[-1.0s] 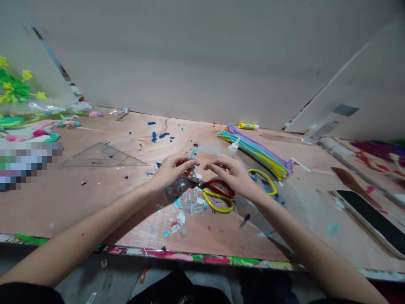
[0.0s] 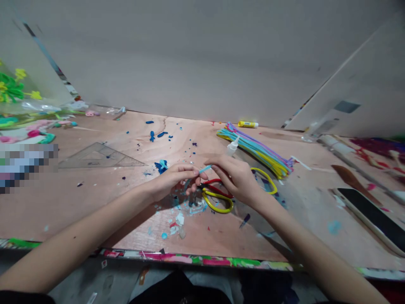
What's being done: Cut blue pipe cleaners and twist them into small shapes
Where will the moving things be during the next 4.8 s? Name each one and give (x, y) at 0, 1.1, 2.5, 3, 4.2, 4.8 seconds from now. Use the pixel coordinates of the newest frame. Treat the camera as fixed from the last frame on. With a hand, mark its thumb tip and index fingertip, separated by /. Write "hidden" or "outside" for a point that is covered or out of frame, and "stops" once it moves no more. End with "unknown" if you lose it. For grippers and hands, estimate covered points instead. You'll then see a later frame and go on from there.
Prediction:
light blue pipe cleaner: (204, 170) (193, 171) (200, 167) (193, 161) (199, 168) (199, 169)
left hand: (201, 173)/(202, 182) (199, 162)/(201, 166) (202, 172)/(200, 169) (200, 172)/(198, 161) (198, 178)/(198, 166) (203, 185)/(201, 173)
right hand: (212, 168)/(205, 171) (207, 168)/(202, 171) (196, 176)/(195, 182) (203, 169)/(202, 171) (201, 172)/(200, 174) (200, 171)/(199, 174)

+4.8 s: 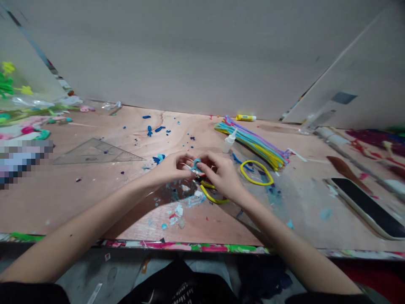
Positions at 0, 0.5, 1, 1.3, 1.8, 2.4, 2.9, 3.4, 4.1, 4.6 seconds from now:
left hand: (200, 177)/(199, 166) (197, 170)/(194, 172) (199, 169)/(194, 170) (196, 165)/(192, 167) (195, 158)/(190, 159) (195, 155)/(189, 160) (200, 162)/(194, 167) (202, 169)/(197, 172) (201, 169)/(196, 174) (200, 171)/(195, 177)
right hand: (198, 164)/(197, 167) (197, 163)/(197, 167) (199, 162)/(197, 166) (208, 159)/(198, 161) (203, 164)/(200, 156) (192, 164)/(194, 162) (200, 163)/(197, 163) (200, 163)/(197, 164) (198, 160)/(199, 163) (197, 161)/(201, 167)

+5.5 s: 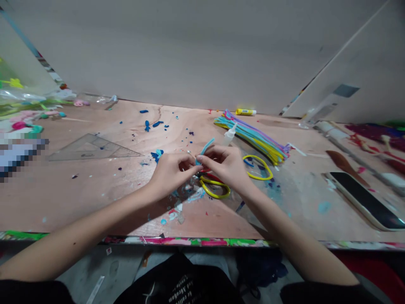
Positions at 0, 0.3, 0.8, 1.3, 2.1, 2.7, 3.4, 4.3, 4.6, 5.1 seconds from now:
light blue pipe cleaner: (202, 154) (202, 153) (202, 152) (202, 154) (198, 157) (197, 157) (195, 160) stops
left hand: (202, 167)/(195, 172) (197, 165)/(196, 171) (200, 164)/(193, 172) (203, 165)/(196, 173) (201, 164)/(196, 171) (199, 162)/(195, 170) (198, 160)/(196, 156) (194, 155)/(190, 154) (194, 155)/(189, 154) (196, 157)/(192, 159)
right hand: (198, 156)/(202, 164) (197, 156)/(202, 163) (196, 154)/(201, 162) (199, 151)/(209, 141) (203, 156)/(195, 159) (200, 157)/(196, 162) (198, 158)/(195, 164) (194, 159)/(192, 160) (192, 161)/(191, 160) (195, 160)/(193, 163)

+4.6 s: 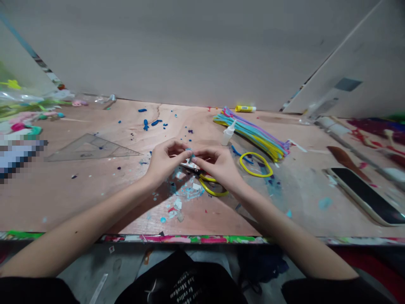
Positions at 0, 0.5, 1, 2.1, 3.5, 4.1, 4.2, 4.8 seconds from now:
light blue pipe cleaner: (191, 155) (193, 157) (194, 161) (196, 157) (196, 161) (199, 155) (199, 156) (195, 158)
left hand: (193, 153)/(188, 152) (194, 155)/(190, 157) (193, 157)/(191, 158) (193, 156)/(190, 155) (196, 163)/(192, 158) (194, 154)/(195, 148) (194, 155)/(196, 149) (193, 157)/(191, 153)
right hand: (191, 159)/(190, 158) (194, 158)/(192, 161) (198, 159)/(195, 158) (196, 158)/(194, 161) (199, 165)/(194, 163) (195, 156)/(195, 158) (193, 159)/(193, 160) (199, 153)/(197, 153)

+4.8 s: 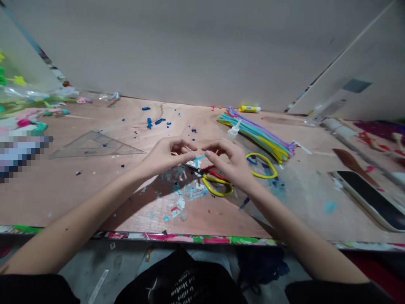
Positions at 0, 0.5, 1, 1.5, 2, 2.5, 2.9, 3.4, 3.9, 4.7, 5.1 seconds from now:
right hand: (204, 153)/(202, 152) (201, 158)/(202, 162) (199, 153)/(201, 160) (203, 149)/(204, 156) (198, 157)/(199, 165) (199, 156)/(197, 166) (209, 151)/(203, 150) (204, 159)/(201, 157) (198, 169)/(195, 161) (198, 160)/(199, 165) (201, 155)/(201, 161)

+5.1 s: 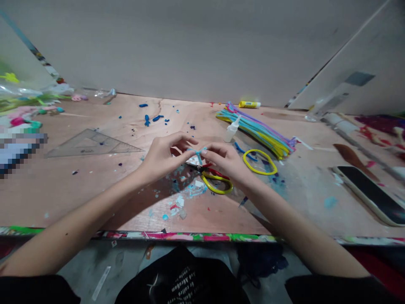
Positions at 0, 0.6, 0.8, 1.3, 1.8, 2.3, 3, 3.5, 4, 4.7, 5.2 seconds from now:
light blue pipe cleaner: (199, 155) (199, 149) (198, 151) (195, 154) (190, 145) (182, 137) (172, 126) (184, 135) (184, 135) (183, 136) (181, 133)
red and yellow handled scissors: (209, 175) (209, 175) (209, 175) (209, 175) (209, 175) (209, 172) (206, 151) (203, 155) (203, 154) (204, 153) (207, 148)
left hand: (198, 152)/(197, 146) (197, 152)/(195, 149) (195, 154)/(197, 151) (199, 157)/(196, 162) (192, 148)/(188, 150) (185, 138)/(180, 140) (175, 127)/(172, 130) (188, 137)/(184, 141) (188, 139)/(184, 141) (188, 138)/(184, 141) (185, 136)/(182, 137)
right hand: (199, 153)/(200, 159) (202, 147)/(201, 153) (201, 149)/(201, 154) (199, 153)/(198, 155) (208, 157)/(212, 158) (215, 175)/(218, 171) (196, 155)/(206, 152) (191, 159)/(202, 156) (191, 157)/(202, 156) (192, 155)/(204, 155) (196, 152)/(209, 157)

